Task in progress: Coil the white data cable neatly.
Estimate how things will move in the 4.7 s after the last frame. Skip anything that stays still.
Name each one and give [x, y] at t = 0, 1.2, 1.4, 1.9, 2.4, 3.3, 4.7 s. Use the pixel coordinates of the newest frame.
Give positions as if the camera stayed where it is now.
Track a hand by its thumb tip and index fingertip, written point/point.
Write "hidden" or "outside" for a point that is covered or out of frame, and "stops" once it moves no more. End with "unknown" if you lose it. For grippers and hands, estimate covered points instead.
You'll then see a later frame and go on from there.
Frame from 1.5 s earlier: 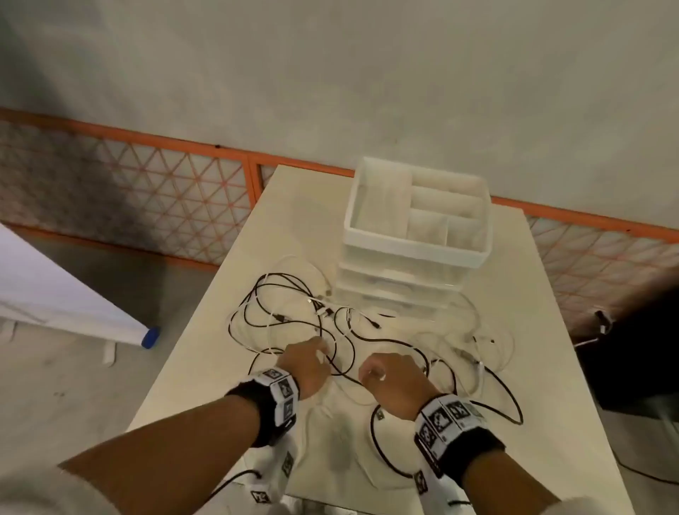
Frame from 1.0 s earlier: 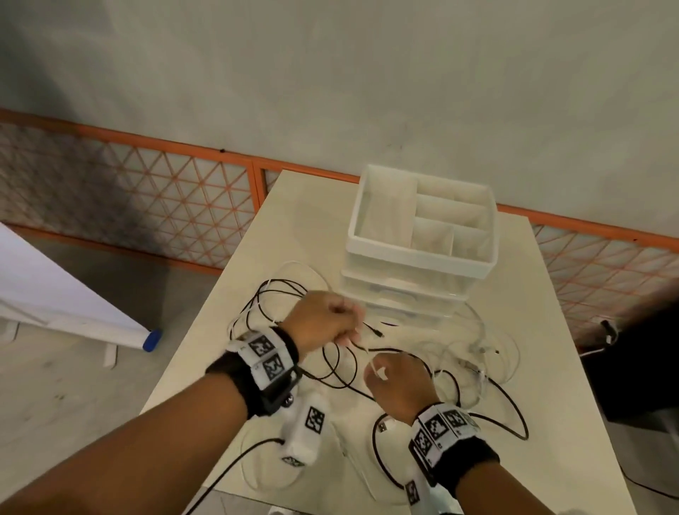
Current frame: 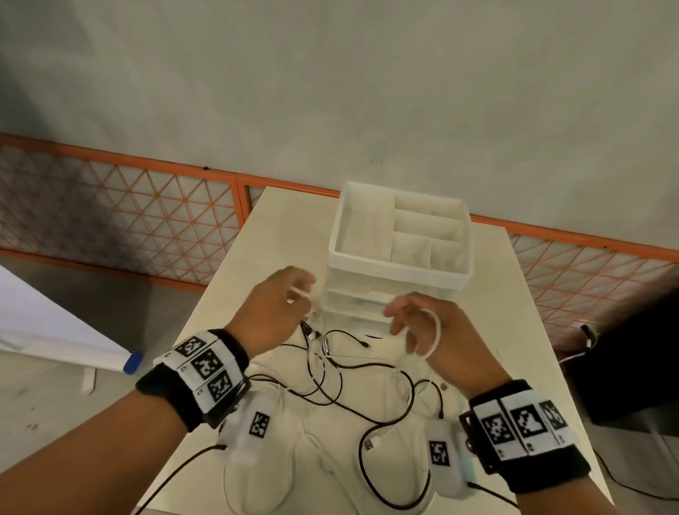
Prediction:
white data cable: [366, 308] [415, 312] [407, 323] [444, 308] [440, 319] [448, 343] [389, 294]
left hand: [303, 297]/[316, 279] [284, 303]/[283, 330] [328, 312]/[314, 303] [347, 357]/[319, 370] [332, 341]/[300, 380] [335, 326]/[316, 333] [346, 304]/[352, 317]
right hand: [400, 307]/[387, 322] [509, 249]/[501, 259] [468, 258]/[460, 293] [540, 245]/[518, 256] [546, 271]/[522, 249] [537, 267]/[521, 251] [413, 301]/[398, 310]

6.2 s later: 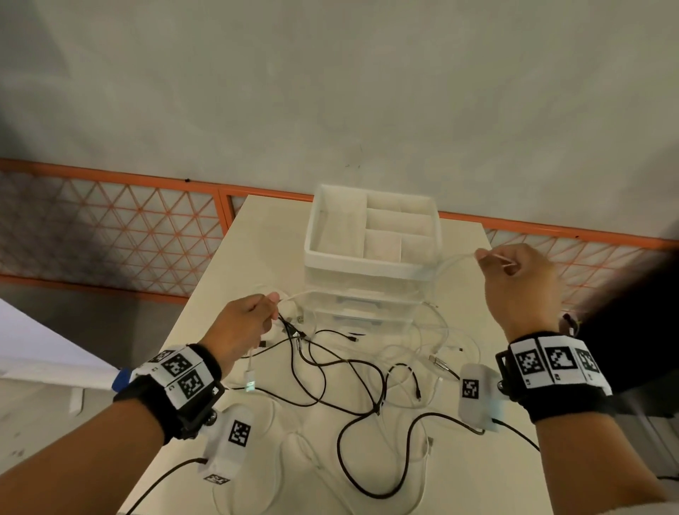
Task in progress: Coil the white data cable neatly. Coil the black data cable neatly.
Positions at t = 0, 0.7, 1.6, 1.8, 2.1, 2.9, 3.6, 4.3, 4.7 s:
white data cable: [387, 303] [368, 305] [330, 324] [360, 330] [354, 336] [348, 303] [417, 309] [374, 311] [369, 328]
black data cable: [318, 356] [320, 353] [343, 359] [335, 343] [323, 324] [307, 335] [394, 278] [367, 284] [370, 284]
left hand: [275, 291]/[275, 318] [271, 296]/[281, 311] [320, 319]/[333, 340] [316, 311]/[326, 332] [280, 350]/[289, 366] [296, 280]/[290, 298] [291, 287]/[296, 296] [324, 303]/[332, 317] [328, 308]/[329, 319]
right hand: [484, 249]/[486, 255] [466, 246]/[481, 255] [346, 335]/[334, 315] [348, 350]/[351, 361] [420, 316]/[416, 299] [315, 334]/[316, 341] [474, 269]/[481, 235] [413, 275]/[418, 297] [404, 293]/[404, 304]

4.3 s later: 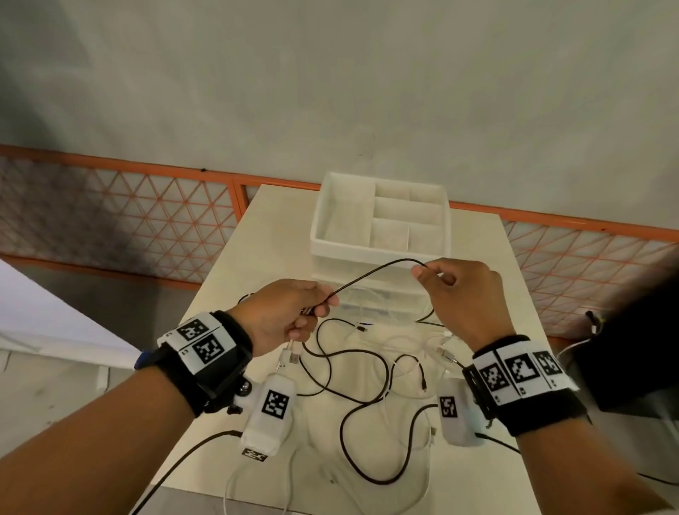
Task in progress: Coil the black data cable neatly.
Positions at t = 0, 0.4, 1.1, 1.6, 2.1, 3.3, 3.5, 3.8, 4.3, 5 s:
white data cable: [377, 299] [370, 315] [375, 323] hidden hidden hidden hidden hidden hidden hidden
black data cable: [371, 272] [375, 272] [380, 319] [391, 334] [397, 330] [364, 337] [372, 330] [367, 331] [365, 312] [365, 323]
bunch of black and white cables: hidden hidden hidden [331, 375] [336, 381] [343, 330] [350, 325] [346, 323] [348, 314] [356, 295]
left hand: [327, 290]/[335, 304] [330, 295]/[331, 306] [317, 325]/[320, 347] [320, 383]/[302, 389] [326, 411]/[322, 386] [296, 308]/[277, 327] [289, 301]/[273, 323] [310, 282]/[301, 305] [345, 289]/[334, 312] [300, 277]/[306, 302]
right hand: [418, 264]/[422, 287] [409, 282]/[409, 293] [434, 311]/[426, 305] [326, 450]/[330, 446] [347, 385]/[345, 388] [425, 250]/[421, 251] [484, 224]/[473, 222] [432, 290]/[442, 242] [352, 281]/[345, 267] [426, 290]/[423, 295]

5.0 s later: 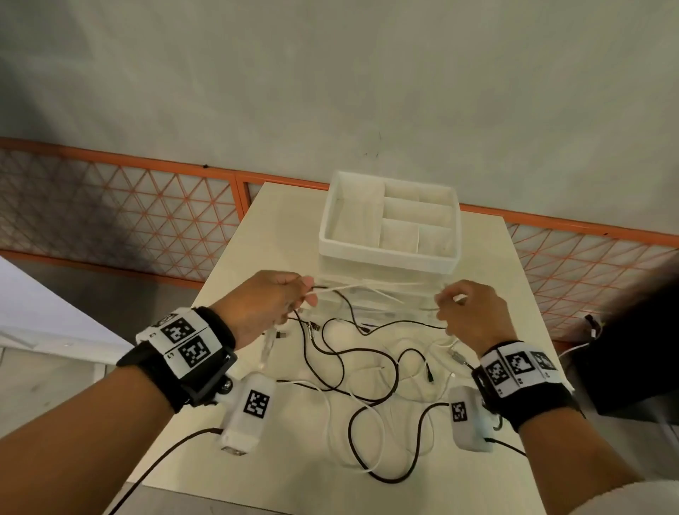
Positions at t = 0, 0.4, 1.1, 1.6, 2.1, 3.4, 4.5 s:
black data cable: [377, 326] [352, 321] [375, 334] [380, 331] [375, 328] hidden hidden
bunch of black and white cables: [366, 297] [358, 326] [365, 315] [364, 320] [364, 326] [395, 313] [359, 335]
left hand: [310, 279]/[316, 304] [273, 281]/[278, 289] [337, 291]/[338, 304] [307, 301]/[308, 315] [306, 299]/[311, 307] [346, 303]/[355, 326] [329, 328]/[329, 346]
right hand: [437, 293]/[434, 298] [415, 290]/[402, 292] [422, 270]/[401, 248] [497, 235]/[492, 241] [441, 303]/[449, 263] [442, 313]/[438, 312] [362, 312]/[355, 319]

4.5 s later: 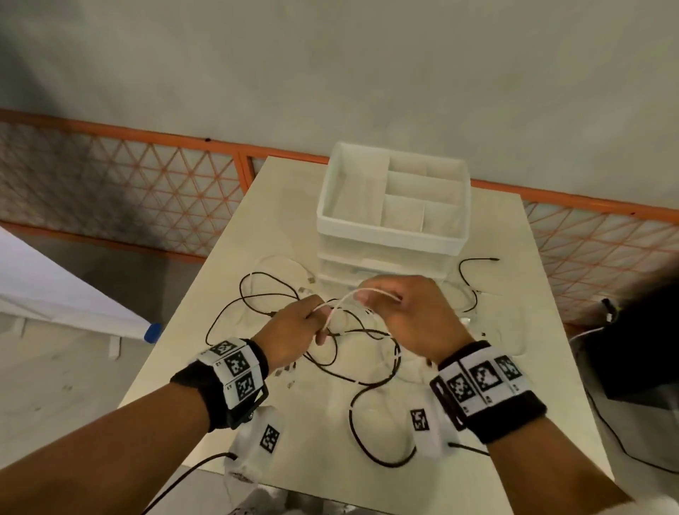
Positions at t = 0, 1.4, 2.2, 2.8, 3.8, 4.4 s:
bunch of black and white cables: [355, 319] [345, 276] [360, 291] [352, 261] [356, 323] [339, 307]
left hand: [325, 310]/[325, 329] [316, 250]/[322, 262] [291, 260]/[297, 270] [334, 245]/[344, 265] [290, 307]/[283, 321] [282, 291]/[275, 312]
right hand: [357, 294]/[350, 301] [388, 200]/[389, 204] [521, 146]/[507, 153] [338, 286]/[343, 252] [322, 377]/[313, 367] [399, 240]/[394, 242]

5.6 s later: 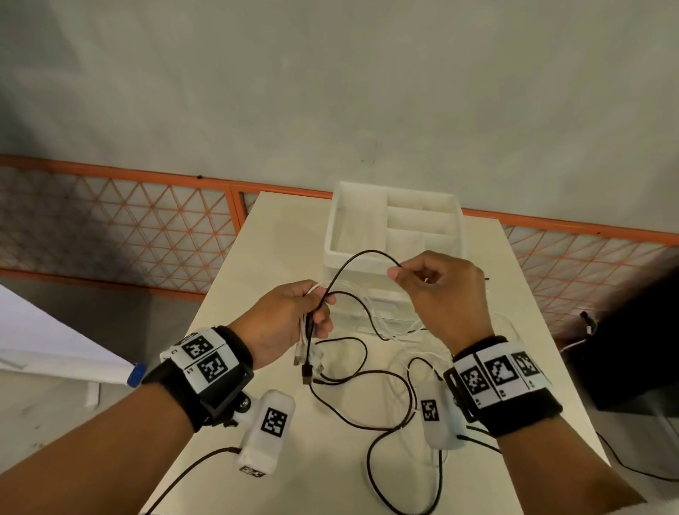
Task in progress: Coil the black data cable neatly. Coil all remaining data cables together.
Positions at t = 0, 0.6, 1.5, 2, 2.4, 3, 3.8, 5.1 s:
bunch of black and white cables: [361, 303] [389, 309] [366, 344] [361, 341] [401, 279] [351, 288] [356, 303] [374, 289]
left hand: [320, 291]/[334, 304] [332, 317]/[317, 335] [312, 370]/[307, 337] [336, 390]/[334, 387] [297, 310]/[307, 317] [343, 305]/[338, 307] [328, 321]/[315, 335] [306, 258]/[292, 293]
right hand: [393, 267]/[398, 275] [442, 304]/[441, 303] [369, 346]/[383, 367] [363, 337]/[361, 359] [413, 271]/[402, 296] [350, 283]/[343, 301] [364, 298]/[349, 312] [439, 281]/[444, 301]

